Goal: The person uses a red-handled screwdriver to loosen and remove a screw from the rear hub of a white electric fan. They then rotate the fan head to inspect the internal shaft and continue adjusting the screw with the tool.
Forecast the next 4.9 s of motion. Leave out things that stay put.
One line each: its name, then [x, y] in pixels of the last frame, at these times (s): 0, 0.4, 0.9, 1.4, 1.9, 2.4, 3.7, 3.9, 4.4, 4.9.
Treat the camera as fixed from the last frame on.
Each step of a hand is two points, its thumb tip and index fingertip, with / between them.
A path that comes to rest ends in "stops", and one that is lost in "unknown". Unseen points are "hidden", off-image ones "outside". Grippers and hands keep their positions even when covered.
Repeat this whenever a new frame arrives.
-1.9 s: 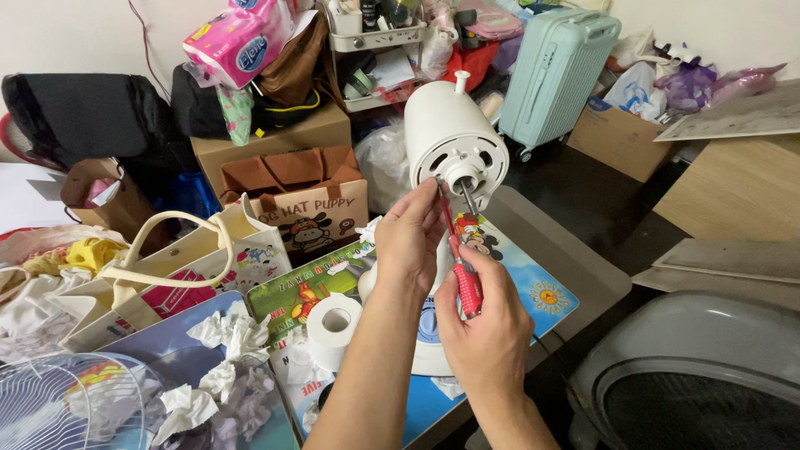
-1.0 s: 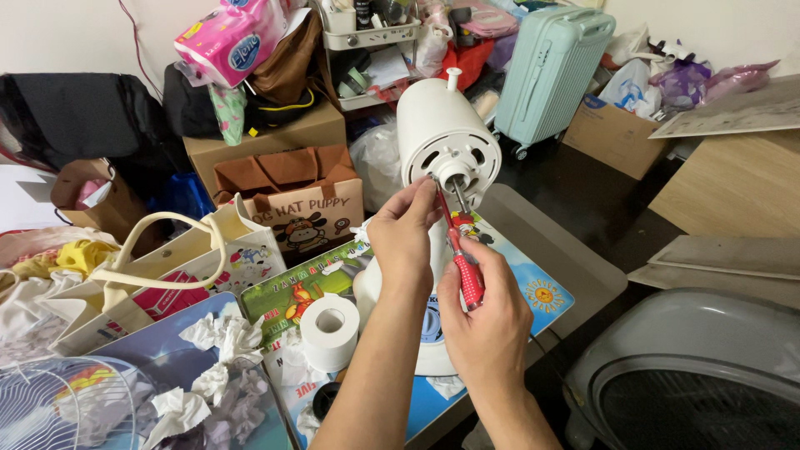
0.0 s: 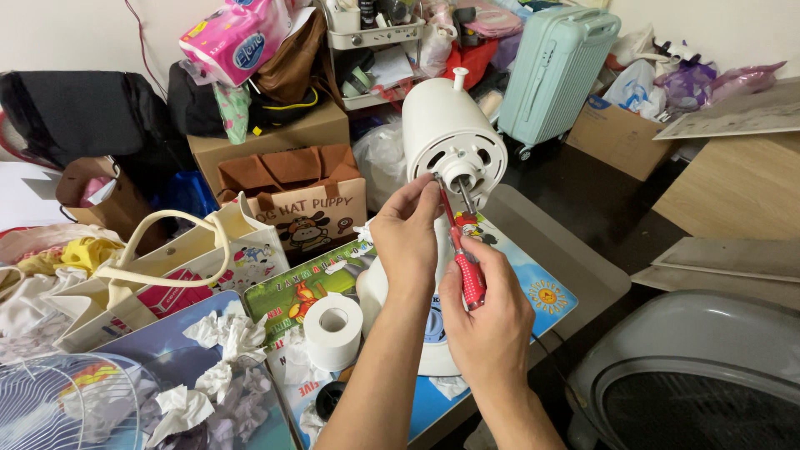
left hand: [432, 185]/[430, 177] [430, 189]/[430, 179] [431, 196]/[447, 203] [442, 201]/[460, 215] stops
right hand: [449, 268]/[464, 240] [448, 267]/[465, 238] [457, 262]/[470, 238] [458, 259]/[475, 239] [451, 264]/[472, 250] [453, 265]/[471, 251] [452, 265]/[464, 252] [455, 263]/[463, 254] [452, 261]/[459, 257] [445, 265]/[452, 256]

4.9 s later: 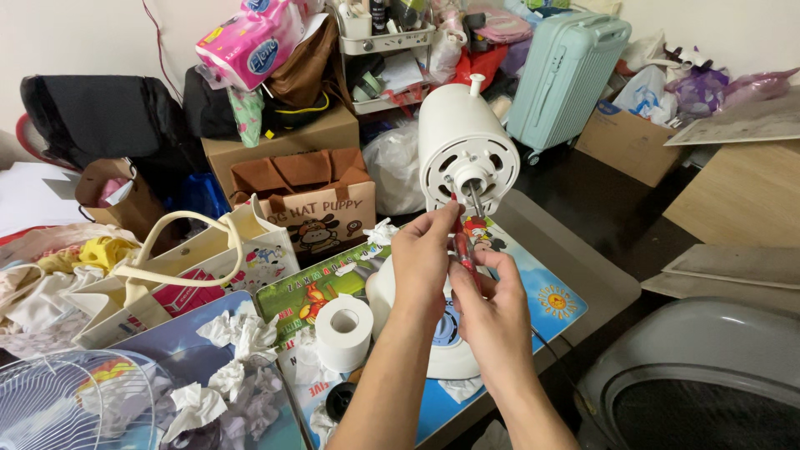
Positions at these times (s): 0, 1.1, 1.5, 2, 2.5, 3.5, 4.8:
red-handled screwdriver: [464, 247] [464, 246] [465, 246] [465, 251] [473, 250] [477, 245] [490, 238]
left hand: [451, 203]/[465, 216] [452, 201]/[469, 213] [450, 201]/[469, 212] [452, 197]/[471, 206] [456, 198]/[466, 212] [445, 191]/[464, 198] [446, 178]/[459, 186]
right hand: [455, 267]/[462, 259] [470, 263]/[464, 253] [470, 259]/[462, 259] [452, 279]/[478, 254] [465, 271]/[492, 248] [467, 269]/[497, 255] [480, 260]/[515, 239]

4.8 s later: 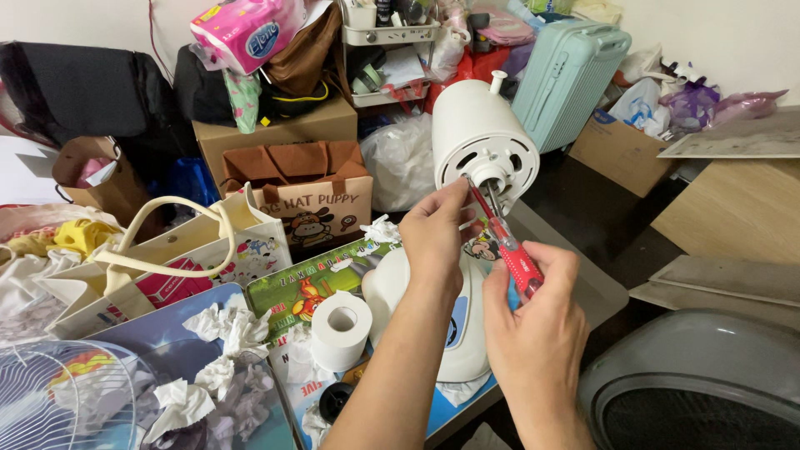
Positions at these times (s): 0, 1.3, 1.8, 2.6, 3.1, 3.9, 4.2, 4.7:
red-handled screwdriver: [508, 244] [528, 240] [524, 242] [516, 249] [511, 253] [509, 251] [504, 250] [492, 255]
left hand: [460, 181]/[471, 190] [472, 193]/[442, 171] [470, 193]/[443, 171] [466, 189]/[441, 173] [467, 188]/[441, 172] [465, 188]/[439, 171] [466, 191]/[440, 172] [480, 221]/[497, 229]
right hand: [497, 265]/[532, 247] [527, 259]/[556, 248] [537, 255]/[549, 250] [511, 265]/[537, 252] [501, 276]/[545, 260] [505, 264]/[530, 255] [492, 266]/[523, 254] [475, 284]/[519, 269]

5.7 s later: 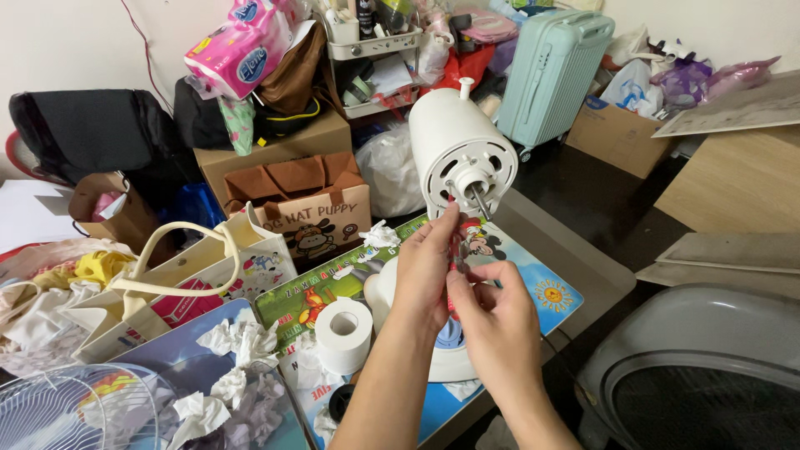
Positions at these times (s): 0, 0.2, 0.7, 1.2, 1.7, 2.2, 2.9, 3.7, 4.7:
red-handled screwdriver: [454, 259] [460, 253] [463, 253] [458, 254] [467, 255] [465, 253] [474, 255] [474, 256] [461, 281]
left hand: [449, 206]/[461, 225] [448, 212]/[470, 212] [449, 211]/[470, 219] [449, 202]/[455, 223] [456, 200]/[471, 217] [453, 201]/[463, 219] [457, 204]/[478, 218] [456, 212]/[477, 219] [393, 280]/[395, 288]
right hand: [453, 272]/[466, 276] [470, 269]/[471, 281] [478, 268]/[463, 278] [459, 278]/[474, 270] [452, 276]/[477, 262] [473, 267]/[468, 266] [458, 279]/[491, 267] [474, 271]/[480, 276] [463, 310]/[465, 296]

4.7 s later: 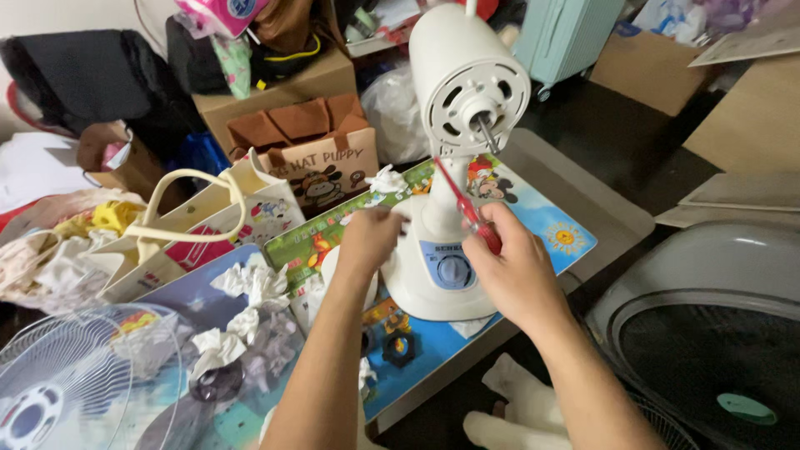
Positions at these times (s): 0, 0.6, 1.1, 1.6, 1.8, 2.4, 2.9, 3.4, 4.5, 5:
red-handled screwdriver: [469, 210] [461, 225] [476, 219] [515, 207] [541, 200] [560, 183] [550, 185] [542, 178] [540, 170] [538, 166]
small metal screw: hidden hidden hidden [438, 183] [470, 170] [506, 127] [497, 141] [498, 110] [496, 101] [495, 100]
left hand: [401, 216]/[403, 225] [388, 310]/[388, 308] [395, 299]/[389, 294] [437, 167]/[445, 164] [472, 149]/[480, 144] [498, 131]/[511, 124] [494, 120]/[507, 113] [488, 117]/[498, 114] [491, 113]/[500, 109] [490, 114]/[495, 107]
right hand: [470, 239]/[472, 226] [463, 245]/[473, 235] [479, 241]/[487, 228] [520, 236]/[528, 219] [546, 228]/[556, 211] [562, 207]/[574, 194] [552, 201]/[552, 196] [544, 197]/[540, 196] [541, 190]/[527, 191] [538, 182]/[521, 186]

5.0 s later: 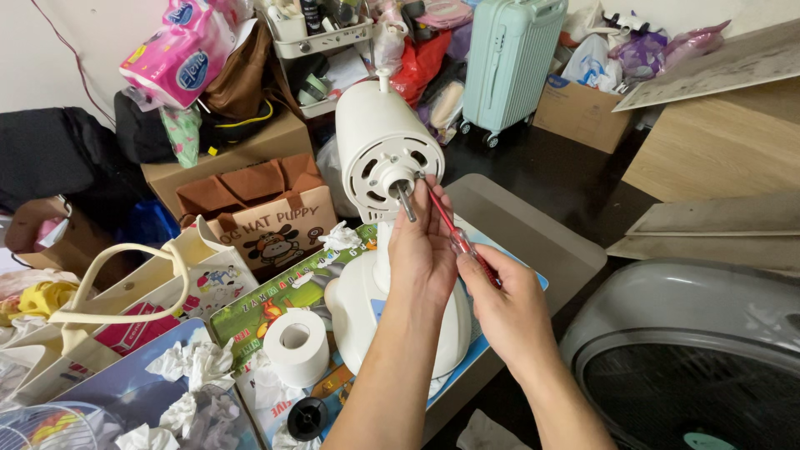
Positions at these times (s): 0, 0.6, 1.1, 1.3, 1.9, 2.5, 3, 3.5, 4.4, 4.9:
left hand: [416, 189]/[423, 181] [417, 187]/[422, 180] [425, 207]/[427, 186] [428, 207]/[428, 187] [435, 205]/[433, 187] stops
right hand: [462, 256]/[449, 259] [463, 252]/[454, 247] [463, 252]/[455, 246] [463, 254]/[456, 248] [459, 253]/[454, 240] [464, 249]/[457, 242] [459, 254]/[474, 237] [461, 258]/[486, 213] [477, 255]/[502, 234] [478, 257]/[497, 237]

